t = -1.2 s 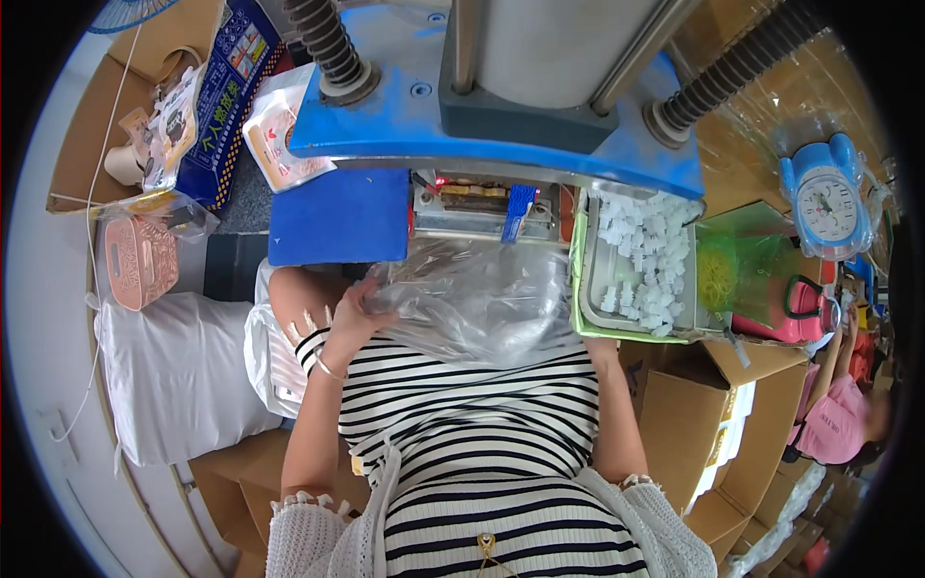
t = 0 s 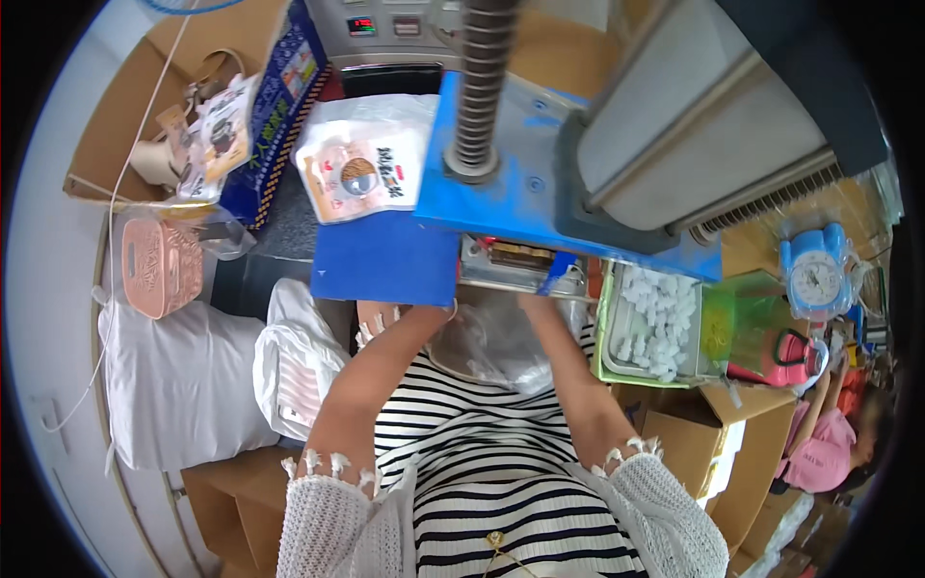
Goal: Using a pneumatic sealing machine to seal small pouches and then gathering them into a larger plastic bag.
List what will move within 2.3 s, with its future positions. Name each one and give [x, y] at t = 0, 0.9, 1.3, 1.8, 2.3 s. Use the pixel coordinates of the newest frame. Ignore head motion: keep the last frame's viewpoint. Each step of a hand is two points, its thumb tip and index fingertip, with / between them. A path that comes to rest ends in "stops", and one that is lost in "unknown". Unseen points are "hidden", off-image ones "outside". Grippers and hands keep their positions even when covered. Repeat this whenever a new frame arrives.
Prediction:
stack of printed pouches: hidden hidden [295, 418] [319, 422] [299, 437]
left hand: [472, 304]/[473, 281] [474, 349]/[475, 323] [324, 422]/[320, 416] [325, 420]/[321, 424] [298, 442]/[297, 450]
right hand: [518, 276]/[520, 259] [609, 367]/[609, 351] [661, 283]/[660, 264] [716, 284]/[711, 276] [479, 399]/[475, 399]

